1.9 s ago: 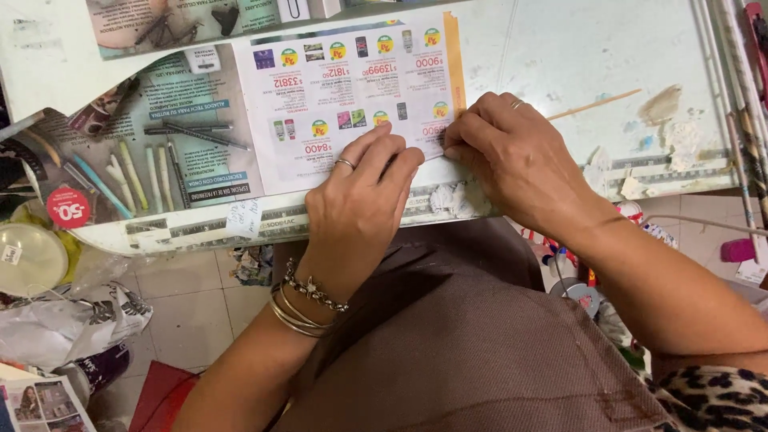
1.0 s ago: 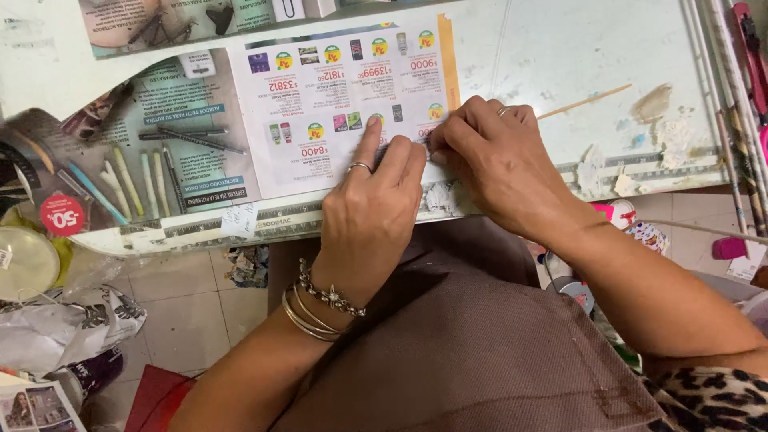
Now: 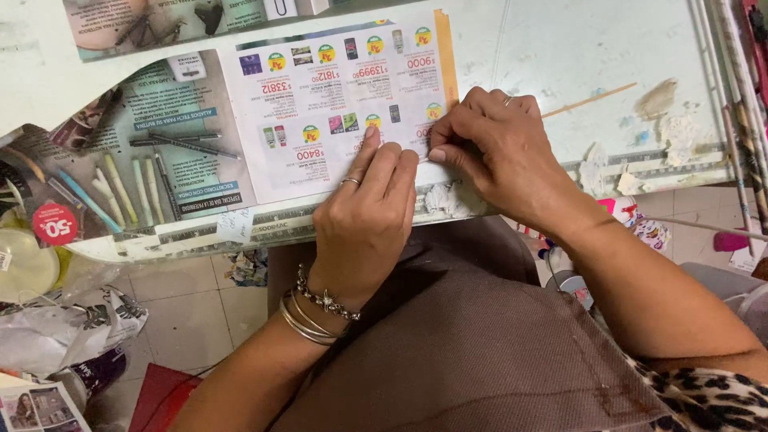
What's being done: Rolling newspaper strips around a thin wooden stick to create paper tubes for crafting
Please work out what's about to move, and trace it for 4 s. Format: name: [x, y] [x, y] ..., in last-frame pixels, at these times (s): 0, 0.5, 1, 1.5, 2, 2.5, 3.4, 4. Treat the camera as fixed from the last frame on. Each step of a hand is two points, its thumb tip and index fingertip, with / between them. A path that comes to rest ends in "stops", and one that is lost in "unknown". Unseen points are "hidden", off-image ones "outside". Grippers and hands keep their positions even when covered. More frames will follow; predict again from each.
thin wooden stick: [506, 128] [503, 126] [505, 126] [508, 127] [507, 125] [505, 125] [492, 120] [488, 114]
left hand: [398, 158]/[411, 159] [400, 156]/[413, 158] [407, 156]/[411, 164] [408, 170]/[411, 167] [415, 174]/[414, 160] [406, 167]/[407, 158] [363, 147]/[377, 108] [408, 158]/[395, 99]
right hand: [431, 148]/[440, 149] [451, 150]/[443, 140] [444, 145]/[449, 142] [443, 148]/[459, 144] [442, 145]/[461, 143] [440, 142]/[460, 138] [428, 169]/[419, 144] [425, 177]/[411, 141]

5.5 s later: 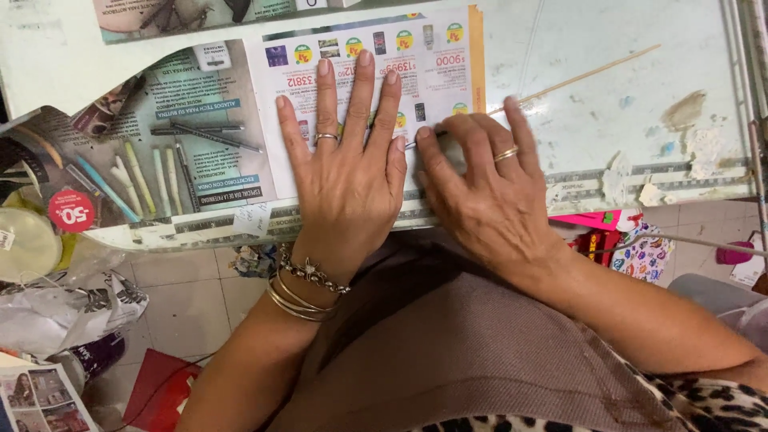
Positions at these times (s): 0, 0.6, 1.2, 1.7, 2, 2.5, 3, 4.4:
flyer strip with pens and red prices: [254, 120] [254, 118] [254, 118] [253, 120] [249, 122] [265, 122] [260, 117] [273, 112]
thin wooden stick: [518, 102] [516, 101] [513, 92] [510, 86] [506, 83] [494, 85] [487, 85] [485, 90]
left hand: [402, 134]/[397, 71] [401, 129]/[396, 67] [384, 119]/[379, 56] [367, 111]/[359, 46] [367, 111]/[350, 42] [369, 109]/[350, 42] [393, 122]/[367, 62] [393, 127]/[373, 63]
right hand: [420, 160]/[423, 129] [420, 173]/[416, 131] [414, 160]/[411, 123] [414, 159]/[407, 122] [409, 156]/[398, 119] [410, 161]/[388, 125] [410, 153]/[386, 125] [525, 69]/[511, 73]

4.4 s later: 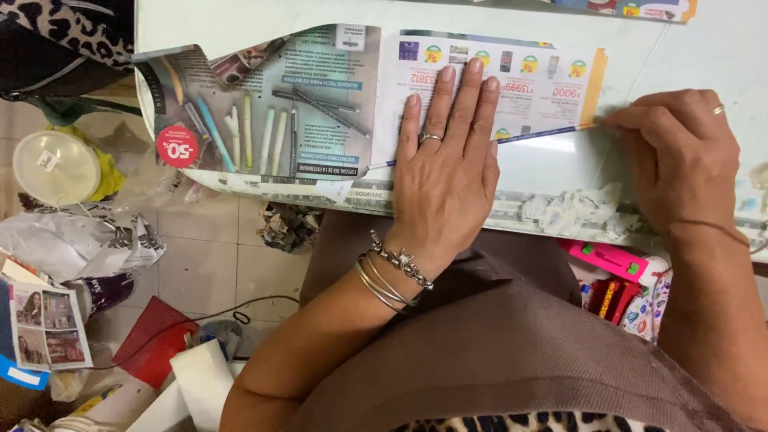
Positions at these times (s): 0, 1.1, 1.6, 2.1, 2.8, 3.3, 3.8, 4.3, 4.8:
thin wooden stick: [588, 126] [554, 130] [552, 124] [556, 123] [558, 122] stops
left hand: [491, 142]/[493, 78] [493, 141]/[494, 76] [489, 142]/[494, 78] [440, 162]/[445, 144] [361, 169]/[369, 148] [346, 167]/[370, 166] [357, 173]/[374, 168] [353, 159]/[374, 154] [351, 167]/[355, 169]
right hand: [625, 114]/[611, 115] [520, 166]/[513, 140] [514, 155]/[498, 129] [516, 158]/[501, 128] [512, 158]/[500, 127] [516, 165]/[493, 134] [511, 162]/[492, 133] [515, 158]/[492, 129] [505, 154]/[491, 127]

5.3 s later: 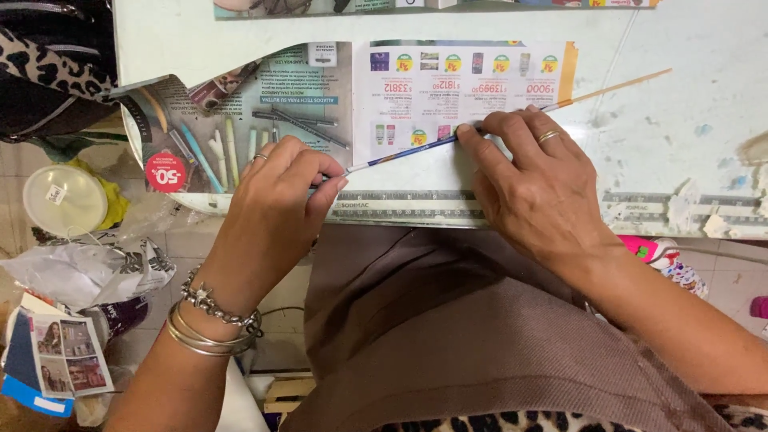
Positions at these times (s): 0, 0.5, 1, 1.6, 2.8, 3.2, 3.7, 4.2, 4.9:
flyer strip with pens and red prices: [350, 110] [352, 112] [357, 110] [354, 117] [370, 292] [324, 314] [280, 240] hidden hidden
thin wooden stick: [533, 112] [535, 113] [547, 112] [665, 100] hidden hidden [619, 121] [657, 89] outside
flyer strip with earphones picture and scalloped orange edge: [434, 6] [434, 6] [434, 6] [434, 6] [434, 6] [434, 6] [434, 6] [434, 6] outside
left hand: [336, 180]/[332, 179] [347, 203]/[334, 183] [359, 169]/[352, 173] [372, 170]/[355, 173] [360, 280]/[379, 272] [311, 288]/[330, 293] [295, 247]/[263, 237] [224, 242]/[239, 239] [433, 84]/[431, 17]
right hand: [485, 155]/[466, 127] [481, 157]/[466, 128] [507, 151]/[484, 121] [692, 103]/[702, 95] [397, 323]/[402, 311] [337, 326]/[329, 312] [425, 200]/[418, 184] [692, 98]/[698, 96] outside

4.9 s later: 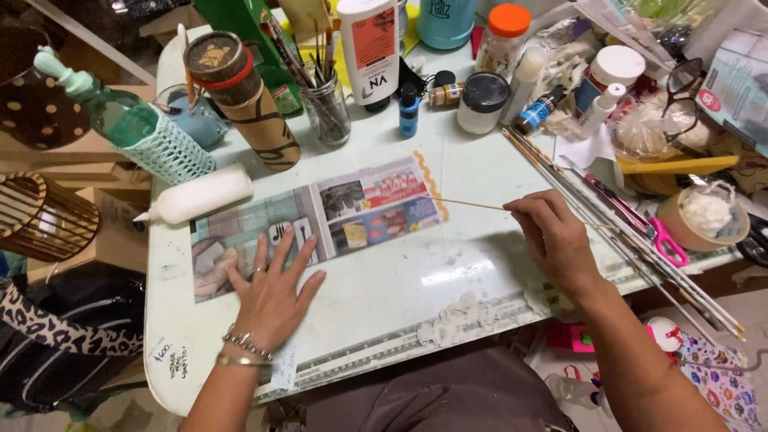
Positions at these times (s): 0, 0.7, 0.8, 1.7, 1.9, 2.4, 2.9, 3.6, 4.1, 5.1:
thin wooden stick: [490, 208] [449, 241] [450, 240] [426, 264] [425, 265] [426, 296] [426, 296] [447, 286] [435, 253] [445, 242]
flyer strip with earphones picture and scalloped orange edge: [318, 224] [300, 273] [300, 271] [291, 275] [291, 274] [284, 282] stops
left hand: [322, 273]/[315, 240] [328, 320]/[314, 287] [332, 316]/[322, 285] [325, 311]/[324, 301] [327, 311]/[325, 301] [334, 309]/[344, 296] [326, 314]/[357, 290] [344, 299]/[350, 295] [352, 296]/[343, 273] [366, 301]/[353, 275]
right hand: [517, 211]/[508, 205] [431, 248]/[427, 247] [428, 248]/[424, 247] [406, 288]/[403, 273] [405, 280]/[400, 270] [438, 259]/[430, 235] [349, 281]/[326, 240] [452, 278]/[456, 271] [454, 242]/[441, 244] [445, 234]/[442, 233]

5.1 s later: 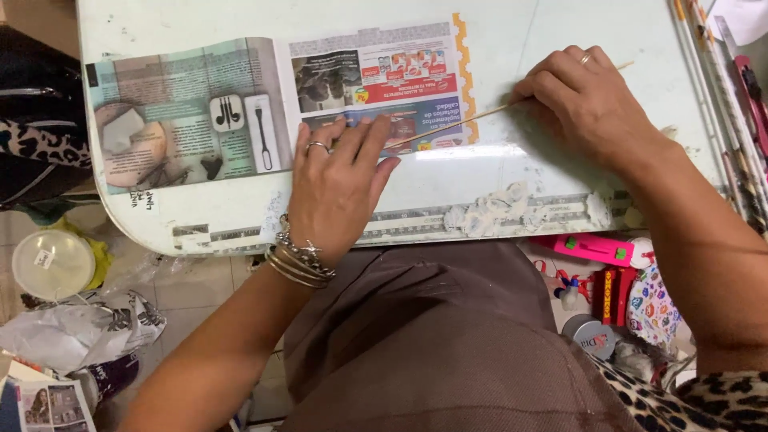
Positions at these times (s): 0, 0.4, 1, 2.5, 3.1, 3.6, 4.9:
thin wooden stick: [504, 108] [523, 95] [502, 106] [486, 123] [491, 125] [495, 126] [489, 126]
flyer strip with earphones picture and scalloped orange edge: [284, 108] [289, 100] [284, 92] stops
left hand: [394, 162]/[387, 124] [388, 160]/[400, 132] [383, 164]/[396, 135] [407, 144]/[402, 138] [405, 135]/[396, 139] [389, 141]/[386, 138] [394, 135]/[384, 140]
right hand: [522, 94]/[519, 91] [508, 114]/[490, 105] [475, 139]/[463, 126] [465, 125]/[467, 118] [466, 120]/[474, 124] [466, 117]/[475, 124] [462, 115]/[475, 122]

